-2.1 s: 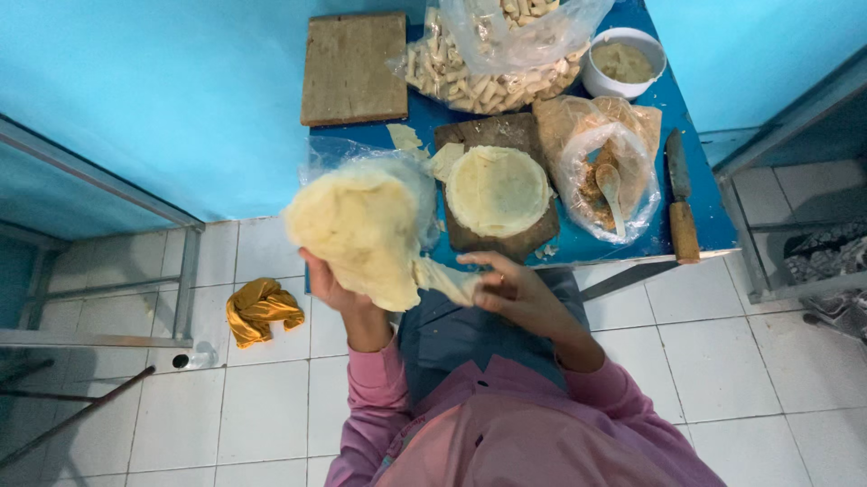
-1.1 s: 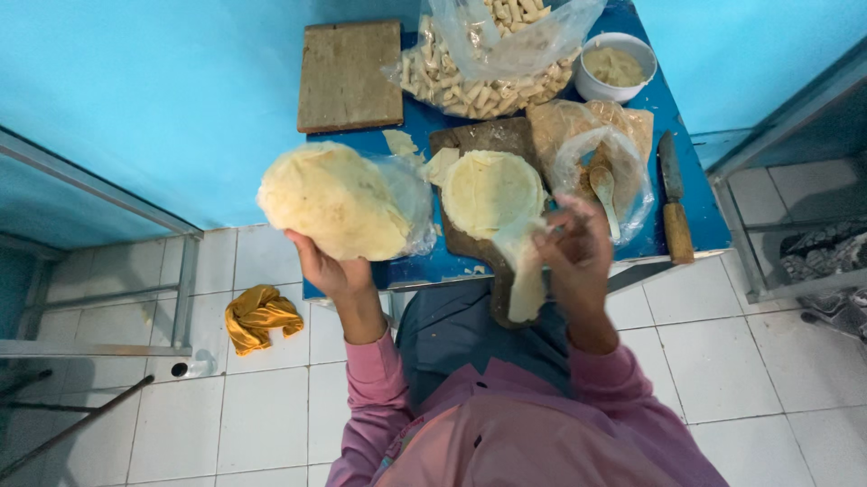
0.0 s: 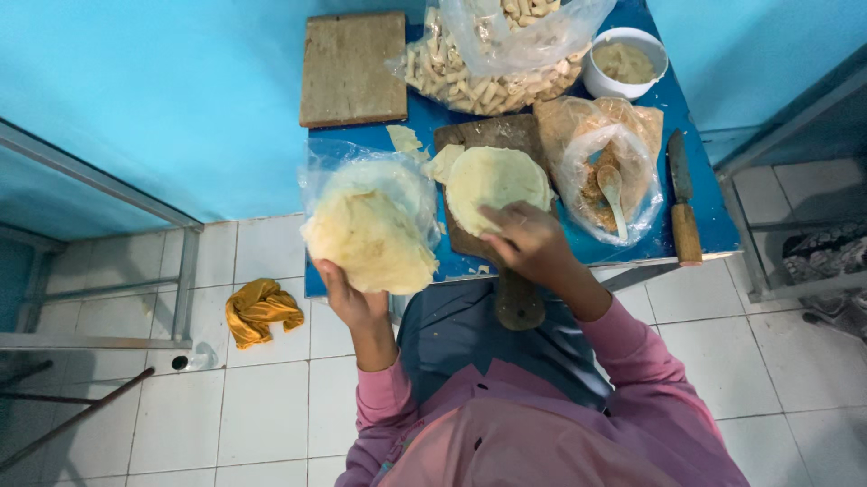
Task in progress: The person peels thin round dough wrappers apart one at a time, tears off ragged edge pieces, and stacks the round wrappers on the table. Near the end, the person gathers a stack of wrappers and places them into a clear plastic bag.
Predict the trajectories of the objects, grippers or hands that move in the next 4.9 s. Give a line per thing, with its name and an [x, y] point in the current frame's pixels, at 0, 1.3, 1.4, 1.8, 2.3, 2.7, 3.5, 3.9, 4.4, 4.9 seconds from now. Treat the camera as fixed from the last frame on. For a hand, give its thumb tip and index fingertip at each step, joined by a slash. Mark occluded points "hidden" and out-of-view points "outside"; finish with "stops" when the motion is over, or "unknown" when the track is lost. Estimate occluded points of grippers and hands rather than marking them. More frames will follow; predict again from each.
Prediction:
bunch of thin dough wrappers: [368, 241] [470, 260] [466, 263] [461, 282] [385, 270] [321, 288] [331, 284] [336, 282] stops
thin round dough wrapper: hidden [496, 250] [494, 249] [492, 282] [495, 275] [578, 185] [488, 191] [496, 191] stops
left hand: [323, 265]/[324, 224] [451, 262]/[443, 263] [441, 265]/[430, 266] [449, 280]/[442, 275] [346, 282]/[341, 262] [293, 300]/[283, 273] [302, 298]/[299, 285] [309, 297]/[301, 284] stops
right hand: [486, 234]/[484, 205] [524, 245]/[547, 214] [521, 248]/[538, 208] [482, 276]/[502, 204] [520, 256]/[538, 197] [563, 182]/[594, 117] [507, 193]/[501, 162] [519, 168]/[497, 133] [540, 181]/[536, 143] [546, 178]/[543, 133]

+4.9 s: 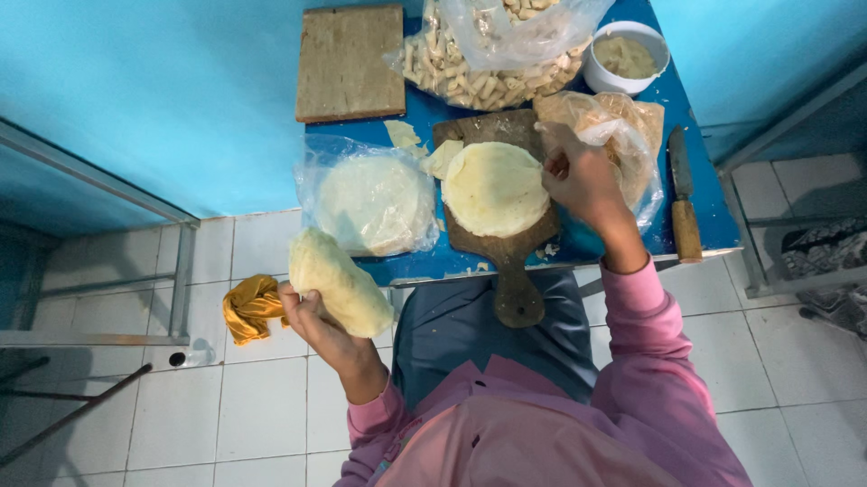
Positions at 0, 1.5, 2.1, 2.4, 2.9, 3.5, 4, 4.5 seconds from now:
bunch of thin dough wrappers: [339, 281] [467, 256] [449, 253] [469, 249] [459, 283] [347, 297] [326, 297] [328, 296]
thin round dough wrapper: hidden hidden hidden hidden [482, 275] [523, 277] [542, 128] [497, 184]
left hand: [313, 296]/[304, 285] [459, 261]/[453, 257] [438, 257]/[436, 253] [459, 265]/[451, 260] [439, 277]/[434, 272] [307, 291]/[311, 263] [287, 304]/[284, 275] [291, 302]/[290, 274]
right hand: [546, 174]/[543, 128] [488, 259]/[502, 225] [476, 295]/[489, 228] [485, 275]/[500, 228] [478, 272]/[495, 206] [546, 242]/[574, 187] [531, 130]/[526, 120] [498, 219]/[472, 197]

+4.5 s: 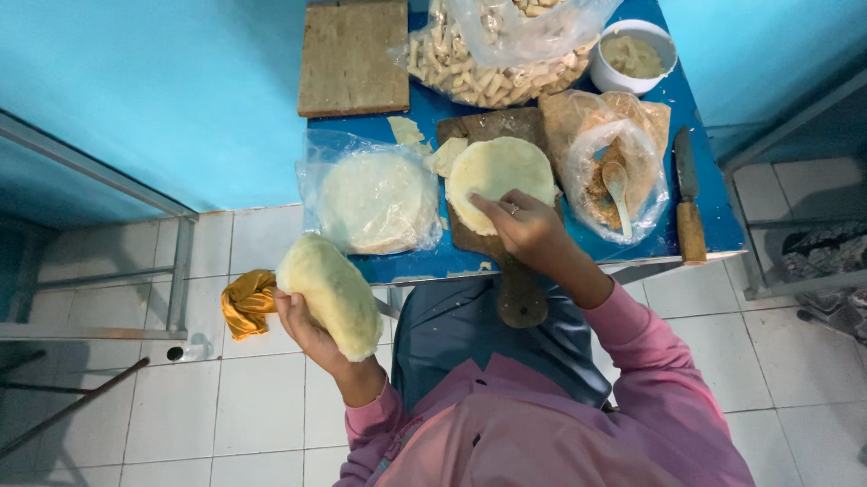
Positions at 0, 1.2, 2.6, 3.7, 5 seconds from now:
bunch of thin dough wrappers: [329, 294] [464, 239] [323, 297] [464, 268] [477, 273]
left hand: [292, 298]/[291, 271] [461, 260]/[461, 252] [278, 307]/[283, 283] [459, 277]/[452, 267] [461, 271]/[458, 267]
right hand: [501, 217]/[475, 196] [471, 267]/[496, 210] [528, 179]/[505, 159] [465, 299]/[484, 248] [487, 272]/[507, 217]

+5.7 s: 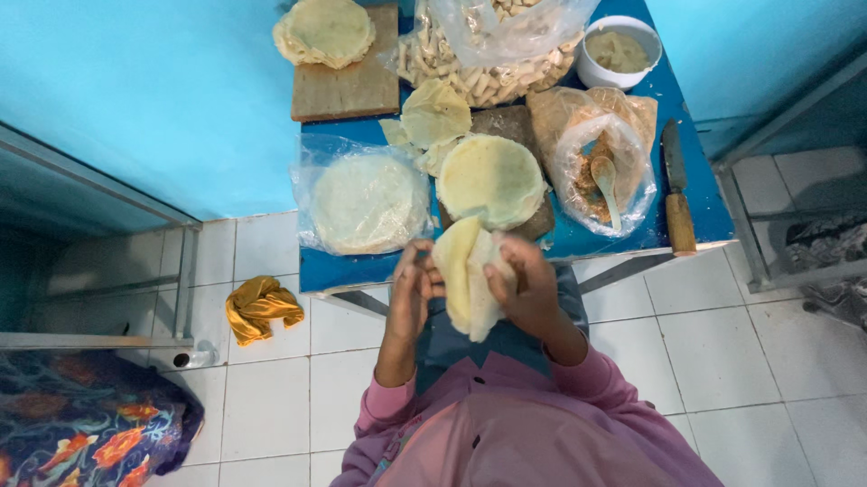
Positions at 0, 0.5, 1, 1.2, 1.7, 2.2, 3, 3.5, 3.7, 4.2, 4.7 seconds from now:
bunch of thin dough wrappers: [465, 275] [462, 299] [399, 242] [346, 211] [322, 255] [355, 268] [430, 271] [437, 252] [448, 248] [457, 258] [459, 255]
thin round dough wrapper: [488, 280] [472, 310] [488, 250] [522, 251] [581, 150] [492, 179] stops
left hand: [413, 264]/[430, 249] [458, 291]/[455, 291] [358, 247]/[359, 219] [293, 209]/[300, 186] [284, 263]/[275, 233] [326, 272]/[315, 243] [406, 255]/[416, 253] [412, 249]/[431, 241] [432, 254]/[449, 246] [471, 278]/[452, 256] [433, 263]/[431, 267]
right hand: [491, 268]/[506, 241] [465, 297]/[472, 224] [516, 231]/[533, 192] [553, 211]/[575, 179] [568, 121]/[591, 88] [483, 216]/[465, 182] [473, 155]/[448, 130] [455, 290]/[449, 222] [451, 283]/[469, 228] [477, 269]/[484, 219] [499, 243]/[514, 206]

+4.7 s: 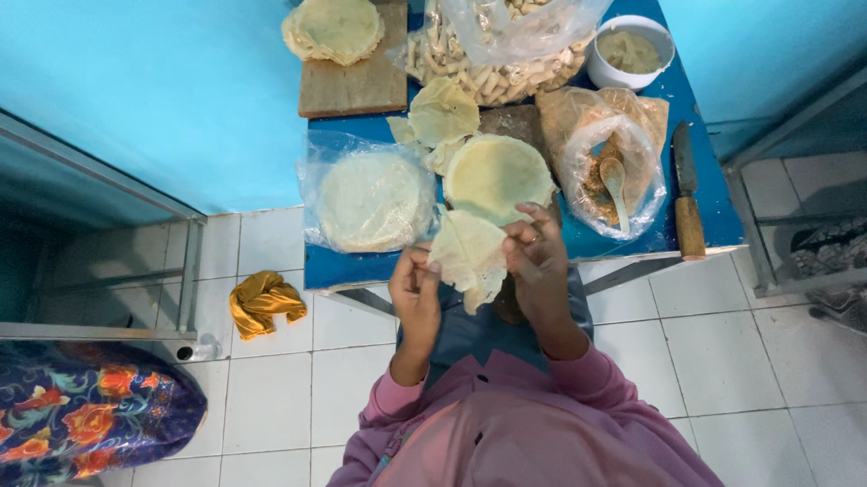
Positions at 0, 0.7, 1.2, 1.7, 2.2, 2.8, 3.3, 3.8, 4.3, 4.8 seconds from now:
bunch of thin dough wrappers: [465, 254] [437, 261] [362, 273] [337, 289] [347, 286] [365, 285] [367, 285] [367, 285] [370, 284] [496, 276]
thin round dough wrapper: [484, 252] [492, 259] [534, 254] [504, 173] [498, 180] stops
left hand: [438, 262]/[436, 266] [397, 278]/[395, 280] [317, 292]/[315, 282] [297, 301]/[293, 299] [312, 297]/[310, 299] [331, 295]/[332, 288] [333, 294]/[336, 287] [332, 293]/[334, 285] [335, 294]/[333, 282] [456, 255]/[456, 256]
right hand: [505, 243]/[521, 206] [520, 242]/[546, 197] [579, 223]/[604, 185] [503, 190]/[469, 159] [475, 223]/[457, 188] [533, 212]/[524, 180] [528, 222]/[533, 166] [531, 222]/[541, 165] [538, 207]/[534, 182] [506, 287]/[491, 207]

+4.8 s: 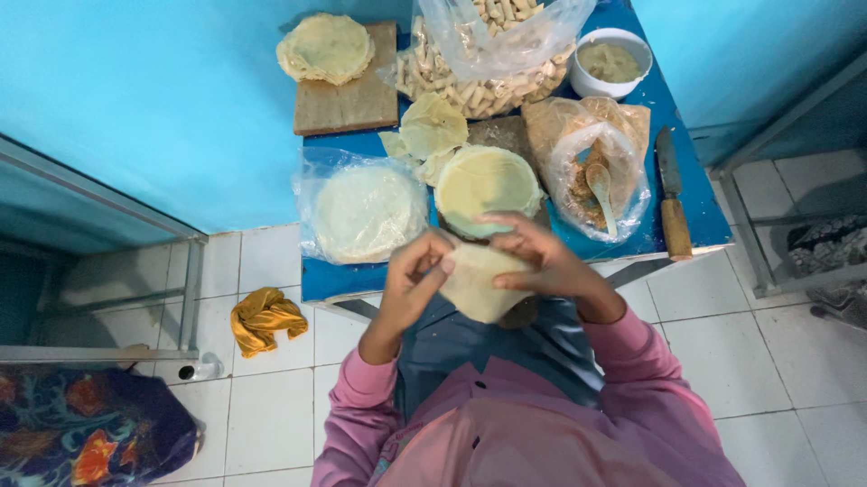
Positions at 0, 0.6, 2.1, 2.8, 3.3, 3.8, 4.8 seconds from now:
bunch of thin dough wrappers: [484, 280] [487, 193] [482, 191] [491, 197] stops
small stack of ragged dough wrappers: [433, 127] [433, 127] [433, 127] [438, 124] [460, 147] [487, 182] [347, 74]
left hand: [449, 263]/[450, 264] [454, 165]/[451, 163] [467, 207]/[453, 205] [424, 107]/[417, 95] [451, 126]/[441, 117] [469, 180]/[467, 173] [303, 212]/[304, 206]
right hand: [499, 293]/[482, 215] [506, 164]/[504, 121] [498, 201]/[491, 163] [522, 208]/[517, 174] [502, 165]/[527, 99] [513, 186]/[534, 136] [366, 61]/[341, 13]

